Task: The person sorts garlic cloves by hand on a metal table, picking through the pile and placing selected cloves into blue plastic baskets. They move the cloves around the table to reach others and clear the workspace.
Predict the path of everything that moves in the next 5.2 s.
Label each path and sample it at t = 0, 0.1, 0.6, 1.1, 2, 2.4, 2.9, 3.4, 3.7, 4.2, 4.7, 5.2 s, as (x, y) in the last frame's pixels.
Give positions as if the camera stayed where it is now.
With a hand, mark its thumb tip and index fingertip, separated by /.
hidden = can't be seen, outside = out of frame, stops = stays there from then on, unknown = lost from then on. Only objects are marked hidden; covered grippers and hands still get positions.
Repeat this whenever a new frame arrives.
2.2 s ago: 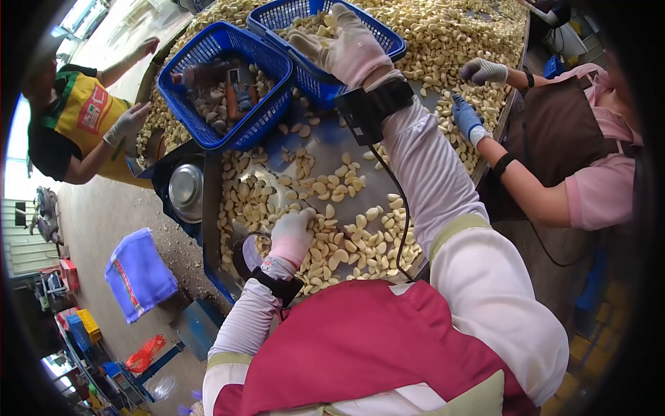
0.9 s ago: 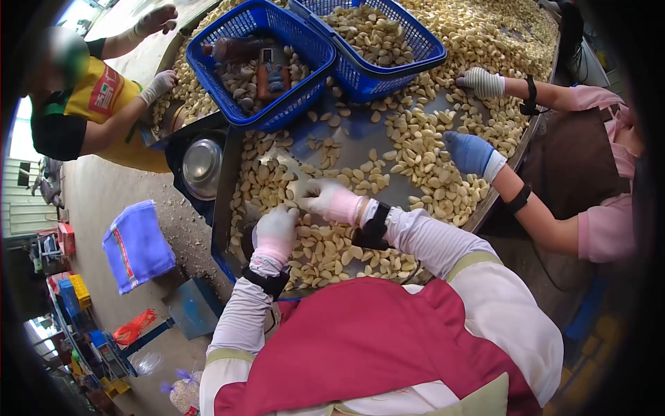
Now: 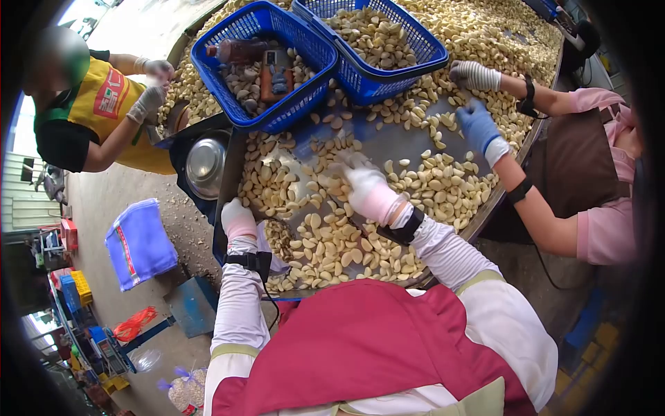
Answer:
handful of garlic cloves: hidden hidden hidden hidden hidden hidden (297, 178) (307, 207) (311, 207) (368, 32) hidden hidden
left hand: (243, 205)/(240, 204) (242, 205)/(242, 205) (244, 210)/(241, 207) (245, 215)/(244, 209) (279, 204)/(274, 193) (274, 206)/(267, 200) (281, 197)/(274, 188) (252, 196)/(251, 187) (258, 198)/(256, 188) (355, 251)/(361, 221) (304, 206)/(295, 179) (317, 201)/(307, 173)
right hand: (355, 189)/(335, 168) (348, 204)/(331, 188) (345, 216)/(326, 209) (334, 217)/(317, 211) (297, 188)/(291, 195) (314, 165)/(316, 164) (295, 180)/(294, 181) (301, 206)/(306, 213) (305, 210)/(307, 216) (380, 55)/(348, 55) (352, 148)/(350, 143) (354, 156)/(351, 153)

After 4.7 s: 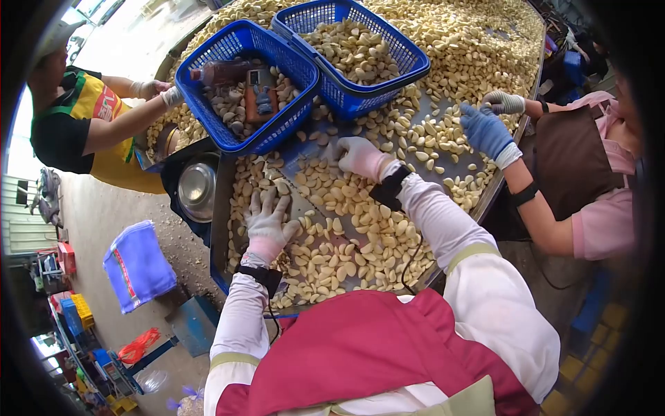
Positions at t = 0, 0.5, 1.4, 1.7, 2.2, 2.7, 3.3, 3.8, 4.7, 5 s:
left hand: (296, 224)/(286, 197) (308, 218)/(297, 192) (297, 216)/(290, 190) (298, 215)/(291, 189) (298, 215)/(290, 190) (299, 215)/(291, 190) (292, 233)/(287, 210) (293, 231)/(293, 219) (291, 211)/(283, 187) (291, 221)/(283, 194)
right hand: (339, 164)/(338, 158) (342, 172)/(339, 169) (335, 166)/(335, 165) (346, 238)/(341, 233) (334, 119)/(331, 107) (377, 170)/(376, 128) (338, 217)/(337, 209) (346, 171)/(339, 168) (294, 12)/outside (344, 185)/(341, 176)

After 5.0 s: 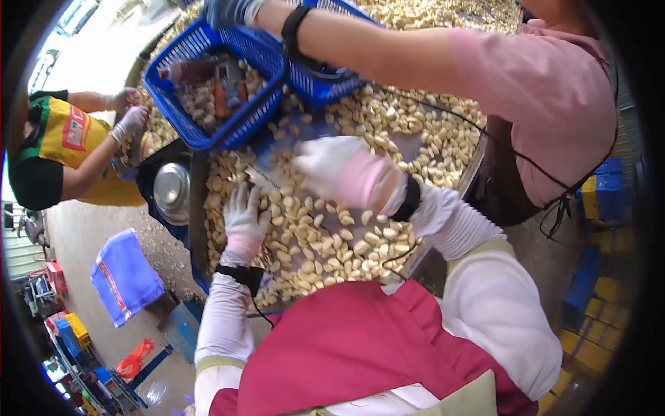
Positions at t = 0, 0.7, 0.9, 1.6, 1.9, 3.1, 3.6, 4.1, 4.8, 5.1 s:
left hand: (267, 215)/(258, 189) (253, 224)/(245, 196) (280, 253)/(279, 241) (278, 228)/(280, 215) (250, 244)/(249, 230) (281, 203)/(279, 201) (283, 195)/(282, 193) (270, 195)/(268, 184) (285, 247)/(283, 246) (284, 242)/(281, 242)
right hand: (317, 174)/(313, 164) (383, 243)/(363, 201) (385, 280)/(353, 239) (303, 263)/(288, 240) (339, 228)/(312, 212) (296, 213)/(292, 214) (310, 206)/(307, 209) (313, 222)/(311, 220) (322, 251)/(312, 242) (319, 242)/(316, 237)

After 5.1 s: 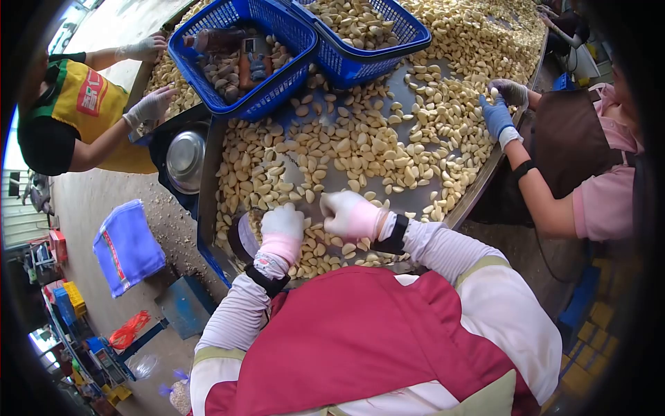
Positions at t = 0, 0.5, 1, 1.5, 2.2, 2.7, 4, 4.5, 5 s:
left hand: (296, 219)/(292, 219) (289, 219)/(286, 216) (294, 218)/(295, 214) (295, 247)/(294, 244) (282, 200)/(279, 196) (254, 208)/(243, 207) (311, 185)/(303, 178) (315, 183)/(309, 177) (335, 214)/(344, 187)
right hand: (332, 221)/(329, 216) (322, 217)/(321, 223) (312, 221)/(311, 223) (306, 219)/(304, 224) (307, 213)/(310, 221) (312, 196)/(311, 204) (327, 162)/(320, 171) (336, 180)/(328, 187) (358, 96)/(352, 83)

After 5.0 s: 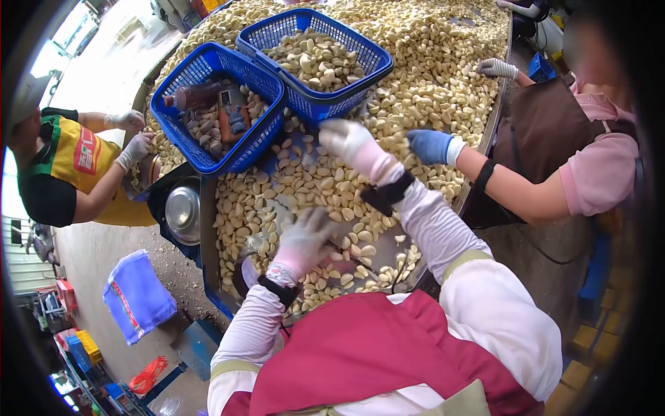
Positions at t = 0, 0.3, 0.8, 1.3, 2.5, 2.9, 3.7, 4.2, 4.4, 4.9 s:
handful of garlic cloves: hidden hidden hidden hidden hidden hidden hidden (346, 199) (332, 213) (315, 122)
left hand: (328, 249)/(331, 223) (317, 222)/(320, 200) (265, 211)/(266, 190) (302, 256)/(296, 218) (337, 259)/(331, 237) (288, 262)/(284, 234) (309, 238)/(308, 228) (322, 232)/(321, 228) (331, 222)/(328, 213) (272, 218)/(266, 202)
right hand: (329, 139)/(323, 125) (342, 245)/(332, 214) (300, 223)/(290, 196) (330, 252)/(330, 247) (350, 200)/(344, 188) (342, 248)/(336, 238) (339, 221)/(339, 210) (345, 202)/(346, 206) (328, 206)/(329, 216) (314, 130)/(314, 125)

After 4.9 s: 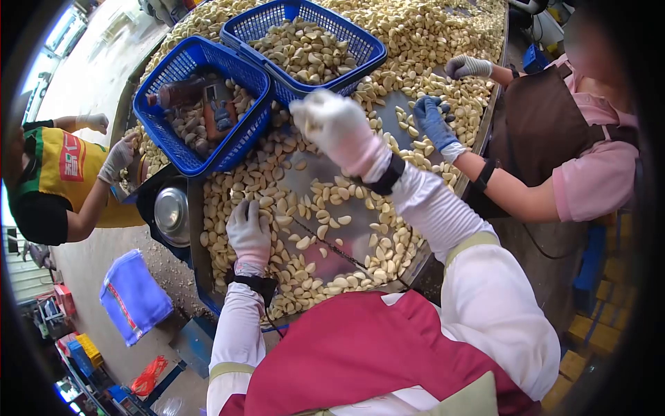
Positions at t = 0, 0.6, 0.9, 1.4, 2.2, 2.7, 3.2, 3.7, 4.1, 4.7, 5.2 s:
right hand: (303, 125)/(302, 120) (346, 187)/(334, 179) (316, 187)/(307, 180) (283, 189)/(281, 181) (370, 213)/(365, 210) (385, 251)/(379, 247) (368, 230)/(363, 228) (368, 255)/(362, 251) (358, 146)/(355, 120) (319, 154)/(312, 148) (350, 225)/(345, 214)

